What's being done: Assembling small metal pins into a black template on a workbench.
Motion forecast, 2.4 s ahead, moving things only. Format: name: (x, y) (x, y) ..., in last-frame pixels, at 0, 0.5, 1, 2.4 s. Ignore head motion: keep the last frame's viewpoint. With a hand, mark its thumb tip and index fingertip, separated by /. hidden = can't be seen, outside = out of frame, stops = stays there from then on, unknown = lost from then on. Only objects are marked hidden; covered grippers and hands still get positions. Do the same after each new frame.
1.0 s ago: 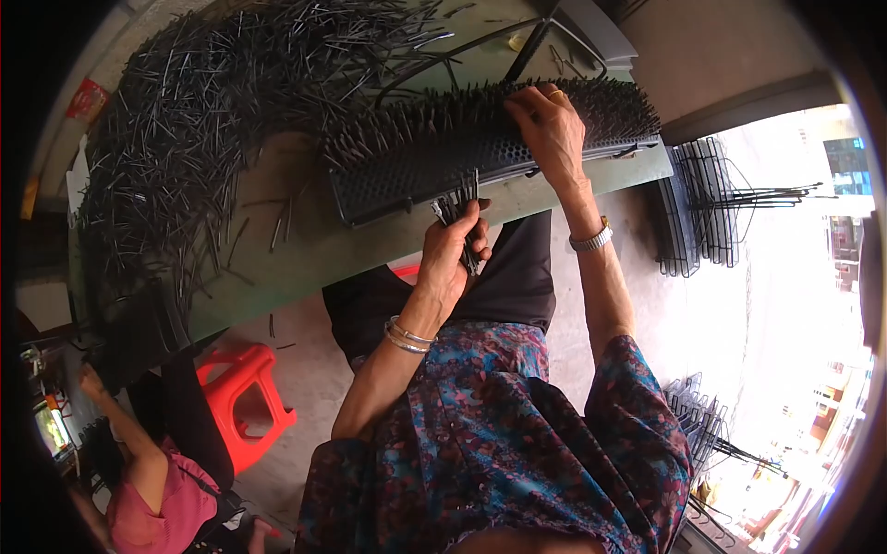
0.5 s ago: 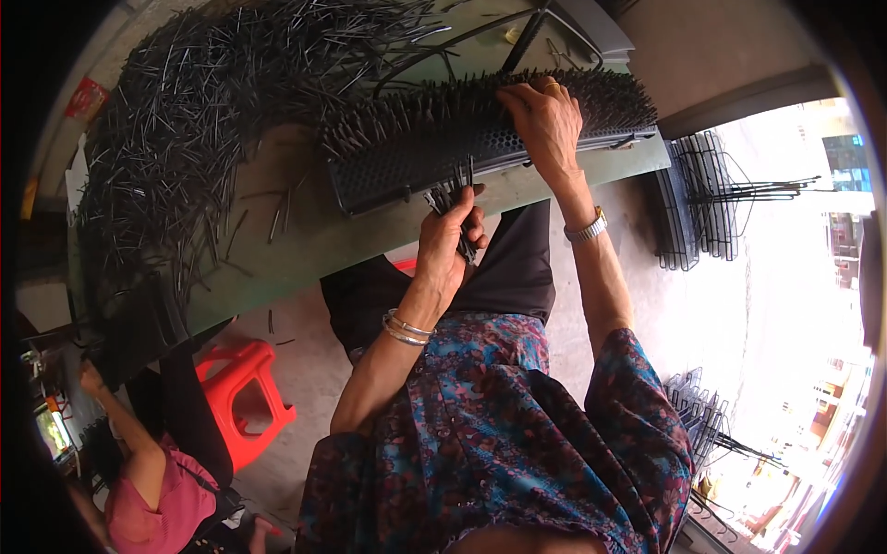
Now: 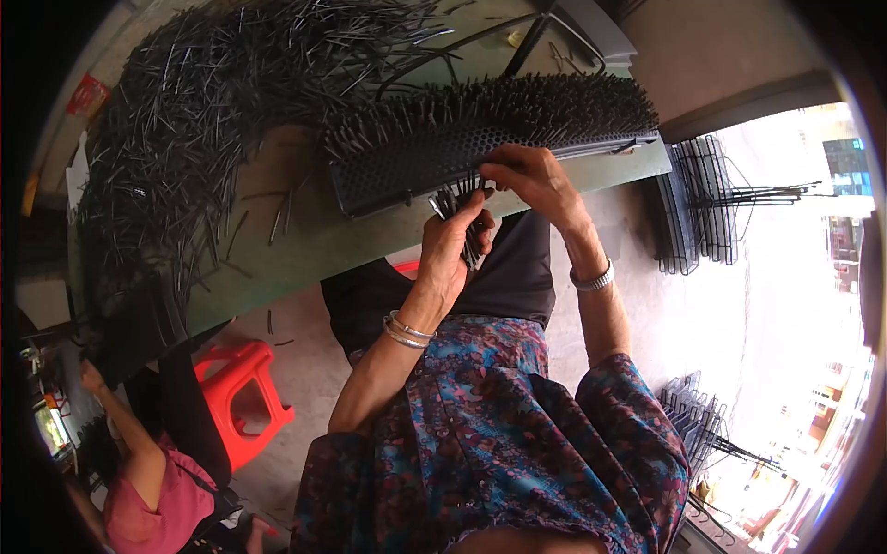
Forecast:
small dark metal pin: (481, 183) (493, 179) (540, 130) (536, 123)
right hand: (488, 166)/(486, 159) (504, 166)/(499, 164) (554, 116)/(553, 111) (547, 116)/(544, 104)

